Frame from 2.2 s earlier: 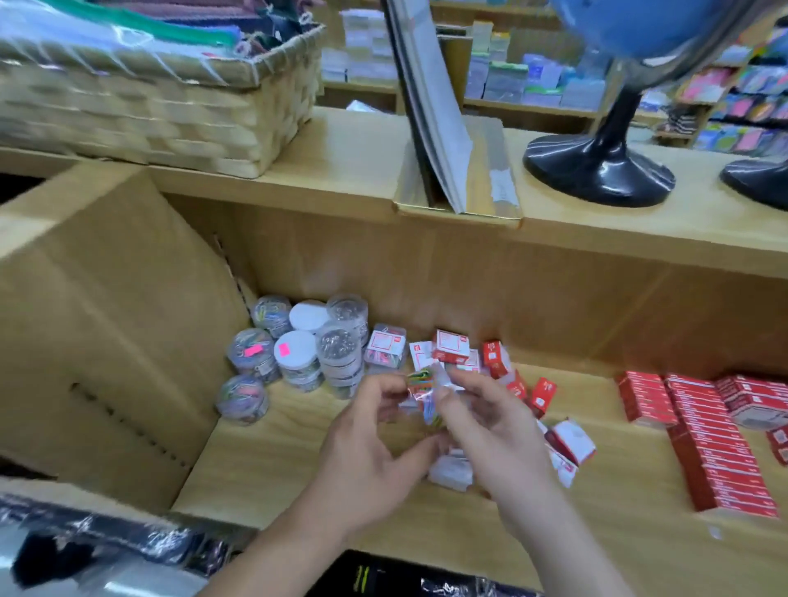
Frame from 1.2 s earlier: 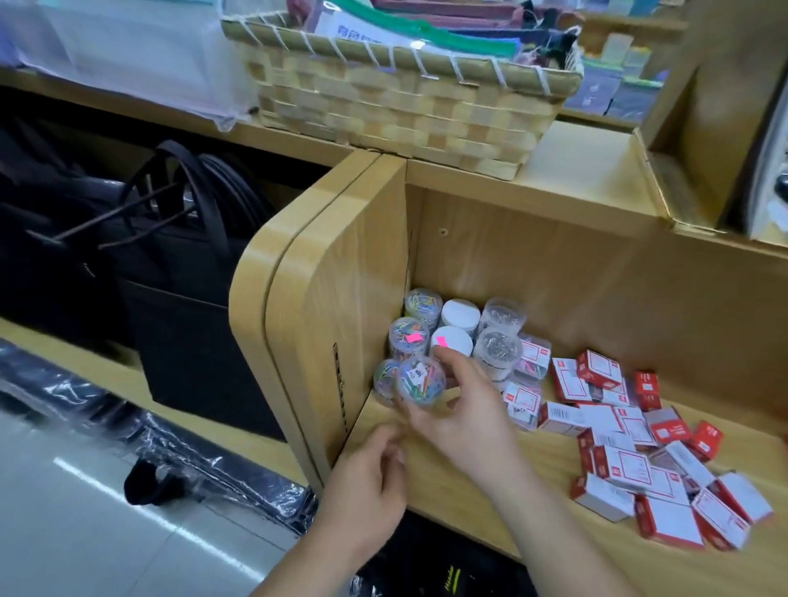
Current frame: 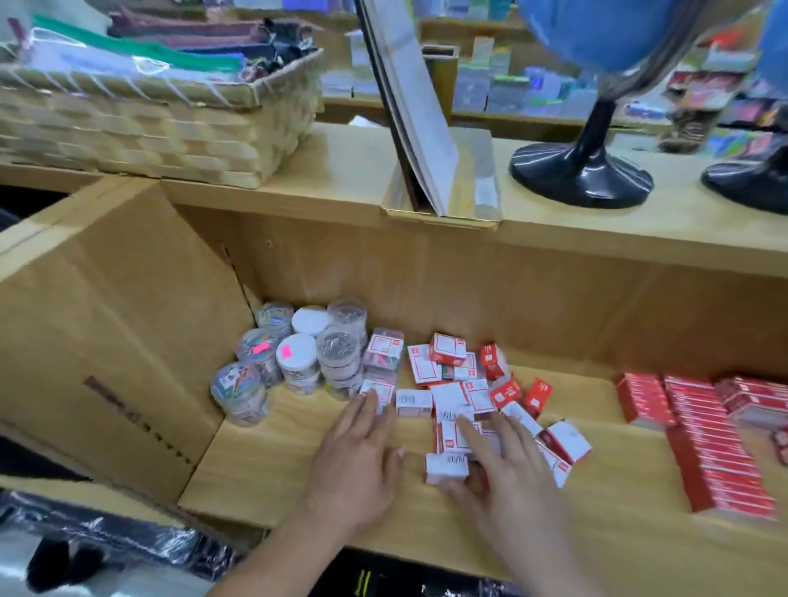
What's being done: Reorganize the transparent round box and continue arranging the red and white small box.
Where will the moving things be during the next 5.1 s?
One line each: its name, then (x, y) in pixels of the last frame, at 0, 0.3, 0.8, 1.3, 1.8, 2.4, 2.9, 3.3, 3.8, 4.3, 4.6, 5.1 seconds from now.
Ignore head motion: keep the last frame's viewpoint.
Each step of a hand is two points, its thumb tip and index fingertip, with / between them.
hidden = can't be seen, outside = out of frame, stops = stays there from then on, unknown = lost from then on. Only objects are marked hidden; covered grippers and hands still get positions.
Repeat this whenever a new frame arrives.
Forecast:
clear rectangular box of clips: (463, 368) (463, 368) (463, 368) (463, 368) (463, 368) (477, 365) (396, 396) (372, 391) stops
small red and white box: (414, 402) (414, 402) (414, 402) hidden hidden hidden hidden (410, 411) (413, 411) (416, 411) (416, 411) (448, 416)
small red and white box: (449, 398) (449, 398) (449, 398) (449, 398) (446, 395) (444, 392) hidden hidden hidden (484, 432) stops
small red and white box: (458, 434) (458, 434) (462, 437) (462, 439) (461, 444) (461, 444) (461, 444) (461, 444) (461, 444) (461, 444) (461, 444) (484, 443)
small red and white box: (447, 468) (447, 468) (448, 472) (457, 481) stops
small red and white box: (500, 444) (500, 444) (500, 444) (500, 444) (500, 444) (500, 444) (500, 444) (500, 444) (500, 444) (500, 444) (500, 444) (516, 448)
small red and white box: (448, 348) (448, 348) (448, 348) (448, 348) (448, 348) (450, 356) (457, 366) stops
left hand: (400, 444)/(388, 403) (388, 441)/(383, 412) (454, 481)/(454, 441) (456, 426)/(444, 392) (442, 426)/(444, 398) (429, 430)/(442, 399) (399, 416)/(401, 396) (364, 403)/(363, 407) (360, 412)/(361, 404) (400, 483)/(405, 425) (446, 481)/(435, 400) (493, 444)/(463, 379)
right hand: (443, 482)/(464, 423) (446, 492)/(463, 422) (513, 469)/(524, 442) (483, 371)/(479, 352) (481, 372)/(486, 380) (472, 365)/(487, 356) (410, 400)/(413, 397) (390, 422)/(397, 402) (363, 418)/(388, 390) (454, 427)/(477, 394) (479, 496)/(515, 402) (507, 423)/(522, 386)

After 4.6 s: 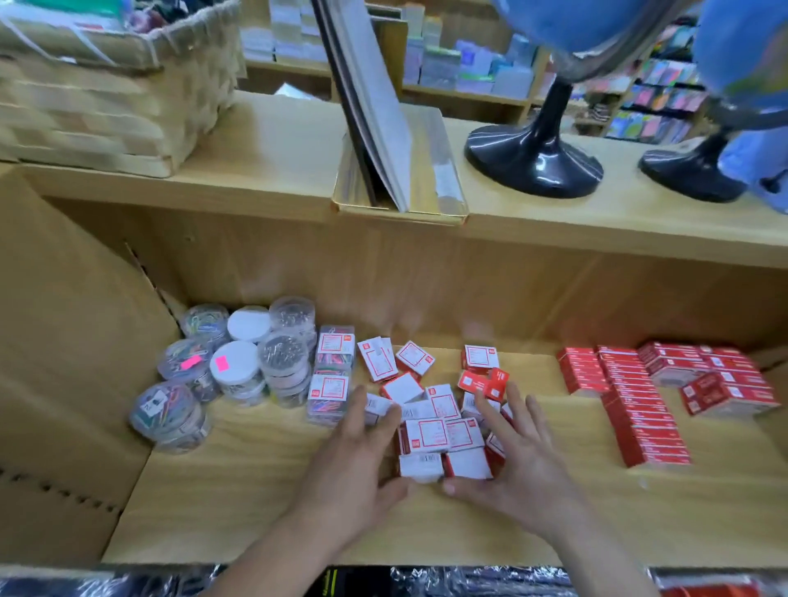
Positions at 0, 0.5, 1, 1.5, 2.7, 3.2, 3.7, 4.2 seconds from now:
flat red and white staple box: (376, 358) (376, 358) (376, 358) (376, 358) (501, 390) (545, 389) (599, 402) (678, 486)
flat red and white staple box: hidden hidden hidden (459, 369) (459, 369) (441, 361) (454, 346) (638, 452)
small red and white box: (378, 407) (411, 413) (414, 425) (417, 437) hidden (422, 442) stops
small red and white box: (425, 436) (448, 437) (467, 469) stops
small red and white box: (463, 433) (478, 438) (494, 446) stops
small red and white box: (415, 358) (415, 358) (432, 366) (457, 383) hidden (459, 384) stops
left hand: (414, 481)/(397, 398) (461, 441)/(424, 374) (463, 391)/(425, 355) (410, 423)/(412, 422) (501, 402)/(507, 387) (435, 371)/(435, 367) (445, 354)/(440, 349) (609, 447)/(624, 441)
right hand: (449, 494)/(477, 392) (473, 417)/(483, 375) (471, 401)/(466, 363) (459, 392)/(456, 362) (524, 376)/(520, 378) (557, 399)/(573, 390) (613, 408)/(621, 399) (700, 487)/(707, 473)

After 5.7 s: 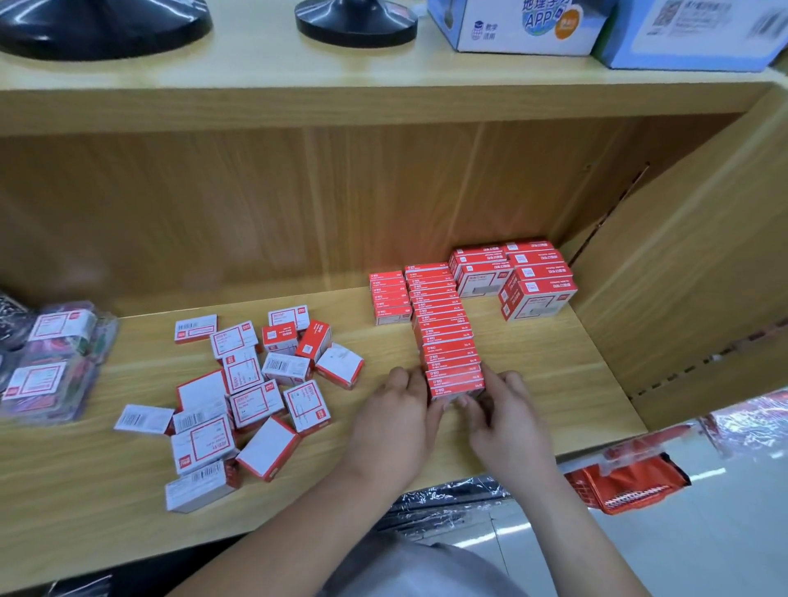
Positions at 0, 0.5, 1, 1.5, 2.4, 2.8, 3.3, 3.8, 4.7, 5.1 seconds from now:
slim red and white staple box: (196, 327) (196, 327) (196, 327) (196, 327) (193, 325) (114, 341) (256, 335) (296, 349) (388, 315) (373, 320)
small red and white box: (144, 420) (144, 420) (144, 420) (149, 426) (114, 423) (34, 444) (101, 410) stops
left hand: (447, 394)/(429, 376) (397, 420)/(395, 403) (198, 503)/(167, 417) (148, 451)/(156, 409) (97, 425)/(106, 429) (63, 398)/(71, 382) (246, 338)/(268, 339) (280, 360)/(284, 336) (237, 419)/(250, 400) (133, 449)/(137, 414)
right hand: (463, 402)/(461, 371) (470, 412)/(484, 372) (248, 463)/(267, 409) (235, 408)/(252, 357) (186, 337)/(205, 327) (120, 363)/(123, 341) (290, 353)/(238, 326) (323, 369)/(320, 326) (402, 335)/(393, 325) (363, 338)/(357, 325)

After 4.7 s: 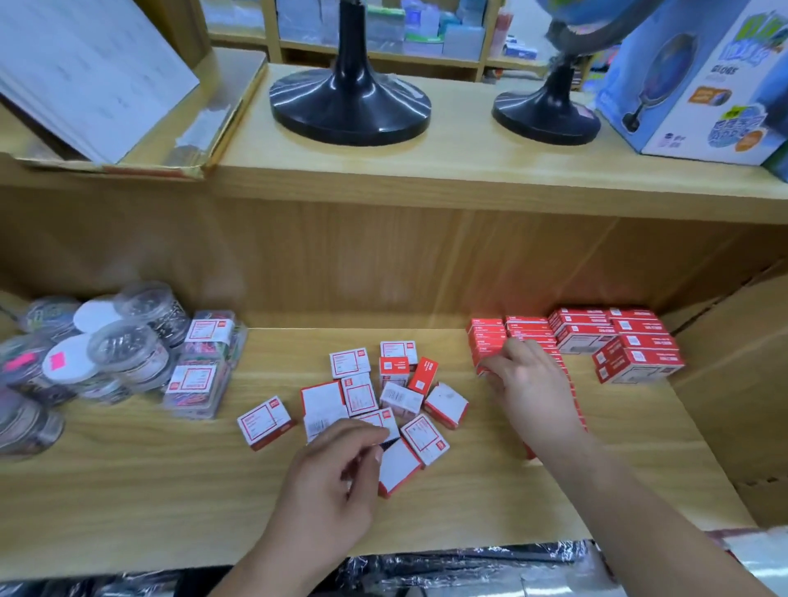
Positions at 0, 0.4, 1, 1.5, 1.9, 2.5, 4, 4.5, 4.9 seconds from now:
small red and white box: (265, 422) (265, 422) (253, 435) (289, 409) (269, 384) (262, 327) (266, 327) (266, 327) (259, 324)
small red and white box: (323, 401) (323, 401) (323, 401) (323, 401) (323, 401) (323, 401) (272, 408) (274, 342) (261, 341)
left hand: (371, 447)/(389, 432) (278, 460)/(282, 427) (268, 451)/(254, 422) (279, 432)/(274, 393) (251, 412)/(241, 375) (229, 452)/(239, 430) (252, 429)/(226, 384) (234, 456)/(233, 428) (251, 451)/(249, 423)
right hand: (499, 383)/(493, 372) (474, 383)/(469, 371) (340, 489)/(360, 415) (324, 406)/(316, 390) (281, 379)/(278, 364) (273, 331)/(281, 323) (268, 417)/(271, 387) (274, 348)/(286, 323) (263, 350)/(267, 330)

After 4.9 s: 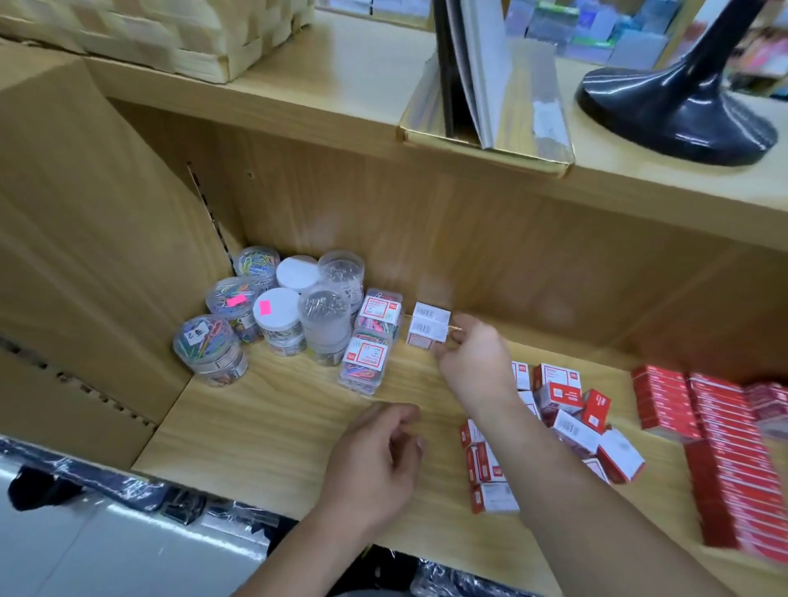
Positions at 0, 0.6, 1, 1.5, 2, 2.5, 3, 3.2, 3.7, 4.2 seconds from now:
small red and white box: (472, 432) (479, 416) (467, 415) (432, 355) (426, 346) stops
small red and white box: (488, 463) (488, 463) (488, 463) (488, 463) (488, 463) (491, 426) (427, 385) (425, 380) (419, 364) (422, 364)
left hand: (419, 441)/(422, 413) (473, 427)/(479, 405) (447, 418)/(458, 391) (400, 445)/(408, 408) (425, 460)/(431, 433) (501, 454)/(480, 411) (404, 455)/(407, 426) (391, 453)/(396, 427) (397, 449)/(401, 431) (517, 522)/(511, 451)
right hand: (435, 342)/(439, 323) (537, 436)/(536, 417) (503, 432)/(498, 399) (435, 368)/(443, 356) (454, 360)/(463, 330) (524, 447)/(531, 428) (419, 398)/(421, 363) (421, 395)/(448, 377) (407, 381)/(435, 388) (526, 522)/(527, 485)

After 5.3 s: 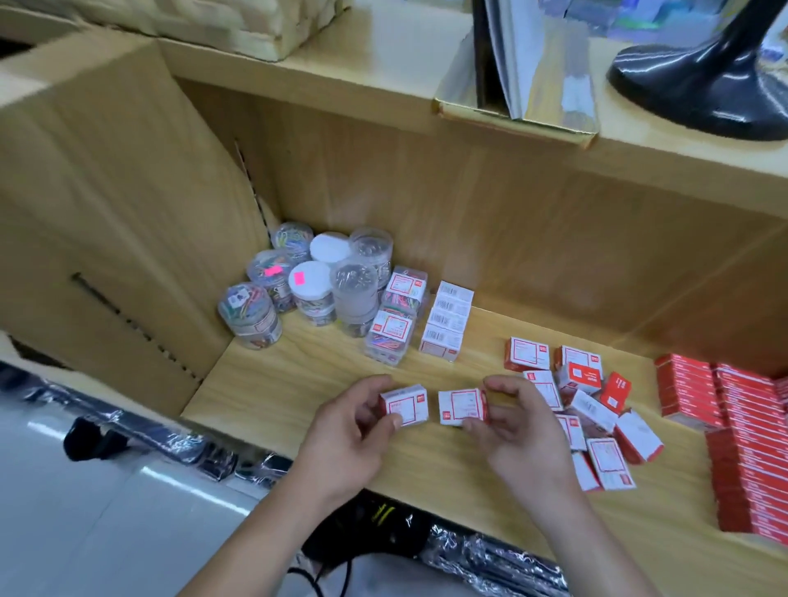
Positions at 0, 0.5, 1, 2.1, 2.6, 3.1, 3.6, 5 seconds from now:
small red and white box: (462, 406) (432, 380) (438, 356) stops
small red and white box: (405, 405) (417, 414) (434, 375) stops
small red and white box: (585, 473) (585, 473) (585, 473) (593, 484) (532, 484) (415, 424) (422, 394) (428, 393)
small red and white box: (570, 432) (570, 432) (570, 432) (570, 432) (570, 432) (570, 432) (570, 432) (534, 487)
small red and white box: (609, 464) (609, 464) (609, 464) (609, 464) (609, 464) (609, 464) (609, 464) (587, 469)
left hand: (397, 420)/(397, 383) (397, 423)/(407, 393) (417, 383)/(406, 386) (567, 500)/(567, 466) (473, 447)/(491, 445) (415, 438)/(426, 422) (408, 407)/(407, 390) (515, 492)/(532, 462)
right hand: (466, 425)/(481, 390) (434, 393)/(433, 362) (428, 389)/(440, 384) (619, 499)/(612, 476) (535, 482)/(533, 442) (409, 450)/(416, 427) (421, 414)/(429, 393) (592, 504)/(602, 458)

